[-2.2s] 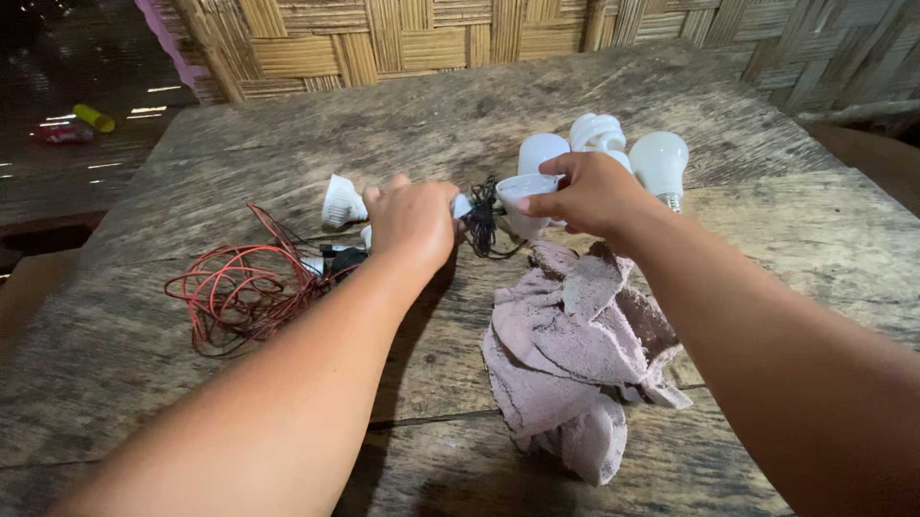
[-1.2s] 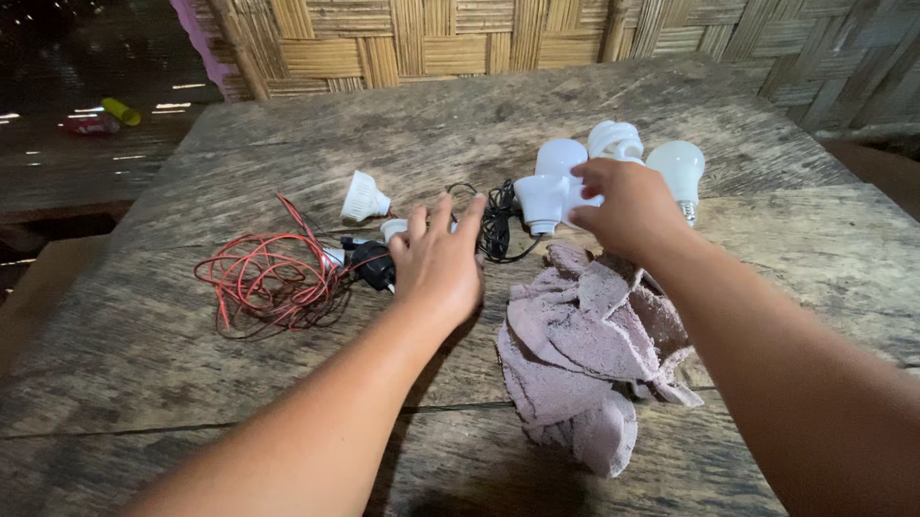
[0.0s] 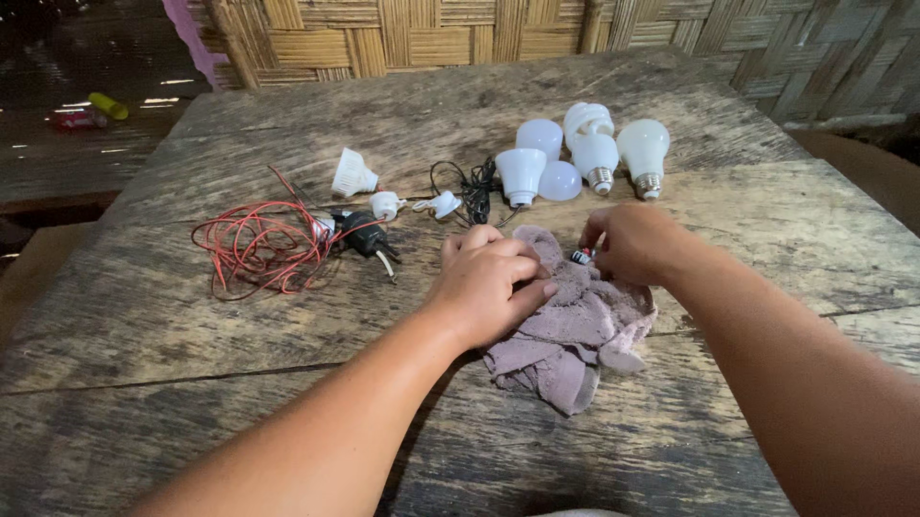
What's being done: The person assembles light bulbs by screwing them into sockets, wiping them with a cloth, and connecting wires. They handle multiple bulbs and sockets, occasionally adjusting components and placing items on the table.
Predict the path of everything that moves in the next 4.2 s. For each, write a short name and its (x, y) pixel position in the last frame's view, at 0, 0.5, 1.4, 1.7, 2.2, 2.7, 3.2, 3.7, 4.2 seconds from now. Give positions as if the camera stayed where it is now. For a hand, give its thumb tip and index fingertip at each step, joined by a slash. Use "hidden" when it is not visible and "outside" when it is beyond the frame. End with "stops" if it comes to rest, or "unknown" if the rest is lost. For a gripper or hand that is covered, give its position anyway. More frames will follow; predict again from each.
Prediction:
mauve cloth: (571, 319) (567, 323) (556, 338) (530, 357) (525, 342) stops
red and black battery: hidden hidden hidden hidden (606, 257) (601, 259) (601, 259) (599, 260) (574, 257)
silver and black battery: (581, 257) (588, 253) (602, 246) (606, 247) (623, 248) (633, 262) (633, 262) (614, 254) (611, 267)
white battery: hidden hidden (624, 285) (624, 285) (605, 278) (566, 252) (530, 227) (497, 204) hidden
left hand: (554, 294)/(539, 284) (547, 283)/(541, 255) (587, 274)/(562, 281) (582, 273)/(578, 269) (604, 298)/(574, 269) (514, 208)/(495, 208) (499, 206)/(487, 204) (588, 270)/(593, 243) (554, 254)/(556, 251)
right hand: (599, 262)/(590, 244) (596, 269)/(593, 256) (610, 254)/(616, 243) (611, 265)/(618, 244) (622, 269)/(624, 239) (612, 248)/(619, 225) (608, 250)/(615, 225) (616, 271)/(618, 248) (621, 285)/(616, 263)

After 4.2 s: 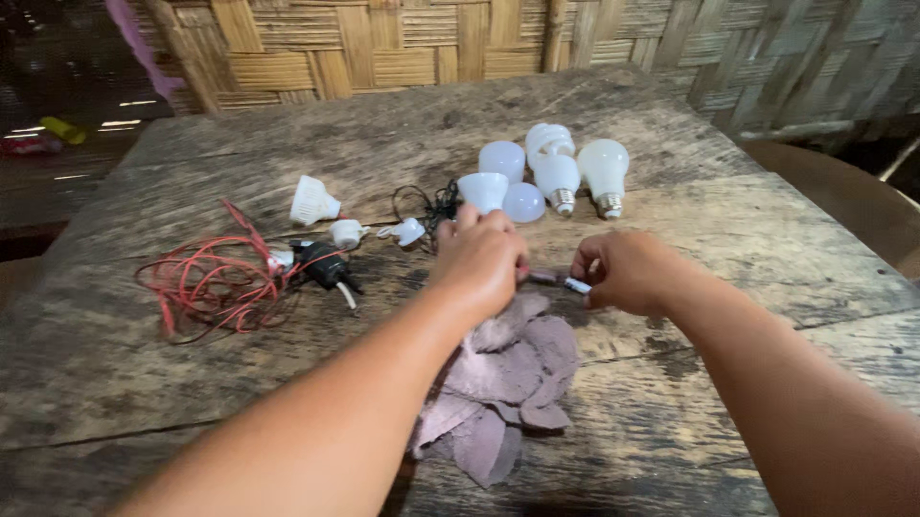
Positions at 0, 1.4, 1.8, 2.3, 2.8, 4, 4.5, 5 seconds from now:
mauve cloth: (496, 381) (496, 381) (486, 368) (521, 375) (560, 372) (535, 397) (531, 400) (527, 400)
black lamp socket with metal screw base: (321, 264) (321, 264) (321, 264) (321, 264) (321, 264) hidden (329, 297) (346, 268)
tangled red wire: (216, 283) (216, 283) (216, 283) (216, 283) (216, 283) (194, 286) (187, 285) (207, 285)
red and black battery: (540, 277) (457, 231) stops
silver and black battery: (576, 286) (472, 240) stops
white ribbed lamp housing: (313, 201) (313, 201) (313, 201) (313, 201) (313, 201) (261, 238) (209, 275) (209, 275)
small round white socket: (346, 233) (346, 233) (346, 233) (346, 233) (346, 233) (296, 271) (246, 305) (246, 305)
left hand: (520, 276)/(521, 273) (415, 254)/(407, 252) (423, 281)/(417, 275) (467, 289)/(469, 276) (523, 294)/(502, 269) (342, 278)/(327, 256) (295, 316)/(340, 285) (353, 296)/(350, 255)
right hand: (588, 304)/(582, 281) (499, 251)/(506, 246) (480, 286)/(481, 275) (551, 298)/(552, 298) (543, 240)/(555, 250) (488, 308)/(486, 290) stops

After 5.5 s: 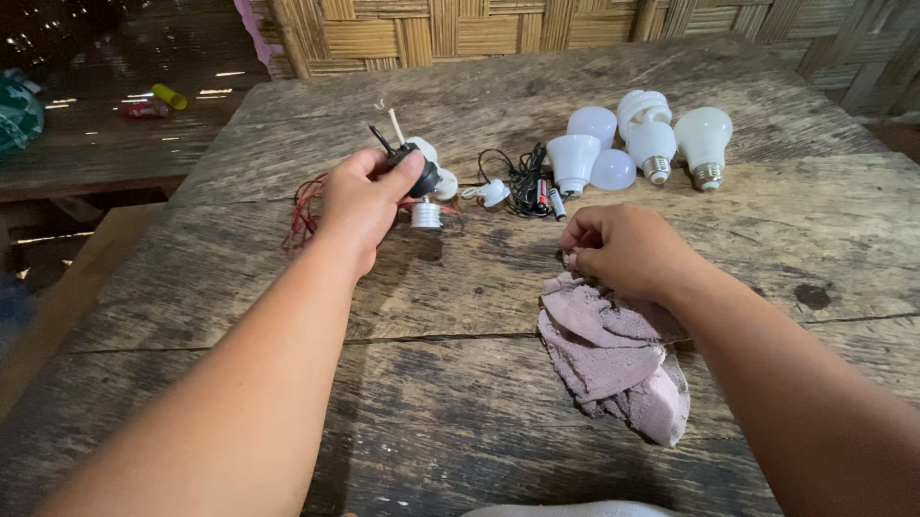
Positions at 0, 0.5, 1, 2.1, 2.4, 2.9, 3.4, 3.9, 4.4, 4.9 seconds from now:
black lamp socket with metal screw base: (413, 172) (462, 221) (484, 223) (522, 187) (518, 184) (561, 152) (556, 150) (531, 160) (493, 178) (493, 180)
tangled red wire: (306, 213) (341, 224) (351, 222) (372, 219) (380, 220) (338, 217) (350, 218) stops
white ribbed lamp housing: (420, 149) (420, 149) (420, 149) (420, 149) (420, 149) (430, 166) hidden hidden hidden hidden
small round white socket: (444, 185) (444, 185) (444, 185) (444, 185) (448, 194) (452, 203) stops
left hand: (420, 158)/(416, 166) (475, 189)/(456, 207) (456, 232)/(458, 225) (500, 249)/(478, 250) (508, 249)/(504, 235) (458, 216)/(446, 214) (548, 197)/(530, 136) (543, 187)/(522, 141) (505, 198)/(482, 161) (505, 202)/(489, 163)
right hand: (574, 263)/(572, 249) (501, 244)/(510, 215) (477, 235)/(490, 218) (523, 183)/(520, 190) (523, 176)/(519, 190) (586, 134)/(558, 167) (585, 126)/(556, 160) (565, 148)/(531, 203) (518, 178)/(512, 161) (509, 204)/(500, 179)

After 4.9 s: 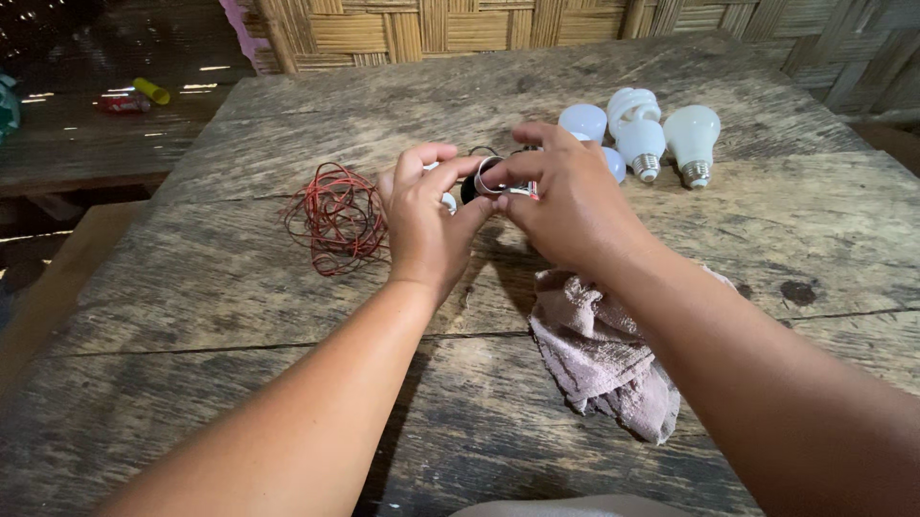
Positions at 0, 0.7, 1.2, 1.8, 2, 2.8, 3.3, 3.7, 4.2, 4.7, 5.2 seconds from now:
black lamp socket with metal screw base: (484, 181) (476, 188) (465, 186) (470, 196) (469, 199) (480, 198) (488, 186) (485, 203) (484, 201) (485, 190) (482, 188)
left hand: (497, 202)/(481, 164) (490, 212)/(487, 168) (479, 207)/(471, 170) (489, 213)/(482, 175) (484, 218)/(478, 178) (497, 228)/(494, 154) (490, 213)/(499, 160) (476, 222)/(495, 178) (486, 221)/(493, 181) (487, 211)/(501, 166) (486, 208)/(498, 164)
right hand: (501, 205)/(491, 180) (493, 211)/(504, 196) (503, 202)/(498, 187) (488, 214)/(494, 209) (486, 194)/(488, 195) (503, 200)/(503, 189) (530, 227)/(502, 186) (498, 228)/(500, 204) (496, 222)/(494, 186) (497, 219)/(500, 196) (513, 216)/(495, 191)

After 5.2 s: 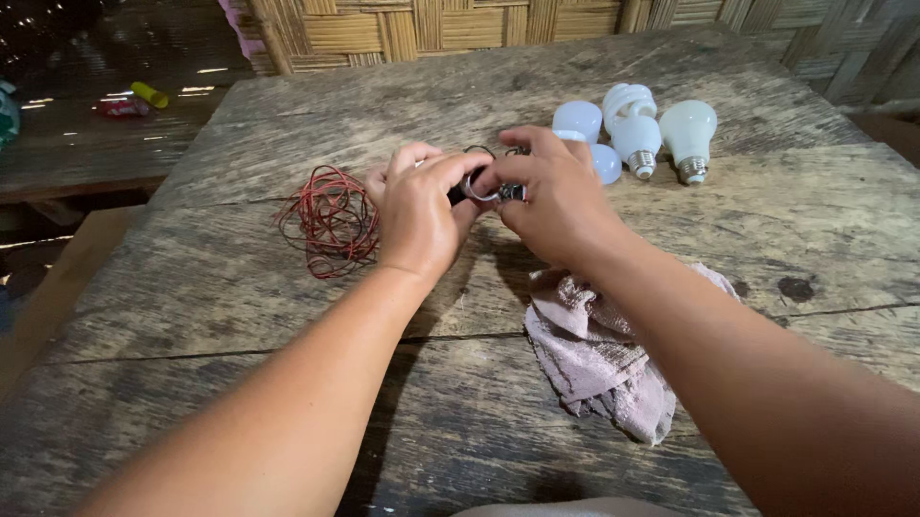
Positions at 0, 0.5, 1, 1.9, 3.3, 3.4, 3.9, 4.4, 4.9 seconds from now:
mauve cloth: (599, 349) (599, 349) (599, 349) (599, 349) (607, 330) (609, 329) (624, 321) (626, 305) (612, 305)
black lamp socket with metal screw base: (471, 187) (472, 185) (489, 203) (498, 211) (475, 176) (476, 171) (491, 174) (503, 172) (539, 163)
left hand: (476, 207)/(487, 162) (465, 212)/(481, 165) (481, 203)/(510, 165) (478, 229)/(512, 187) (474, 179)/(425, 104) (473, 175)/(426, 100) (485, 177)/(447, 116) (500, 174)/(480, 141) (550, 170)/(524, 171)
right hand: (503, 214)/(484, 190) (532, 196)/(512, 178) (496, 201)/(508, 182) (527, 259)/(525, 229) (561, 212)/(557, 201) (584, 206)/(578, 195) (660, 211)/(652, 212) (633, 188)/(635, 192) (564, 162)/(563, 150)

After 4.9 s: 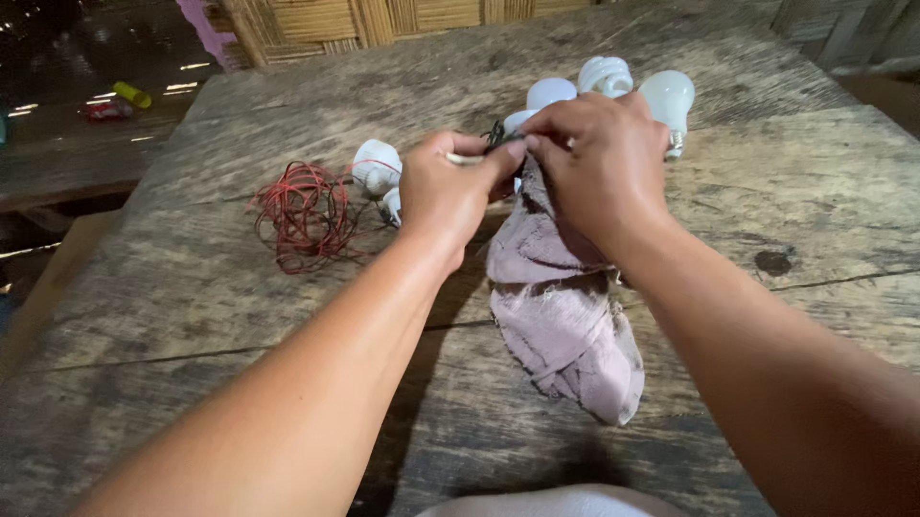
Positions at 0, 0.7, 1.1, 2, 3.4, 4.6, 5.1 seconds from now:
black lamp socket with metal screw base: (506, 148) (517, 134) (532, 159) (500, 148) (494, 162) (497, 152) (519, 147)
left hand: (518, 155)/(493, 157) (508, 136)/(485, 136) (492, 110)/(506, 163) (513, 162)/(496, 156) (495, 160)/(503, 163) (498, 131)/(506, 129) (501, 128)/(506, 127)
right hand: (530, 146)/(528, 133) (559, 140)/(555, 141) (558, 133)/(552, 137) (532, 135)/(528, 129) (513, 147)/(513, 133) (531, 134)/(532, 124) (540, 128)/(538, 128)

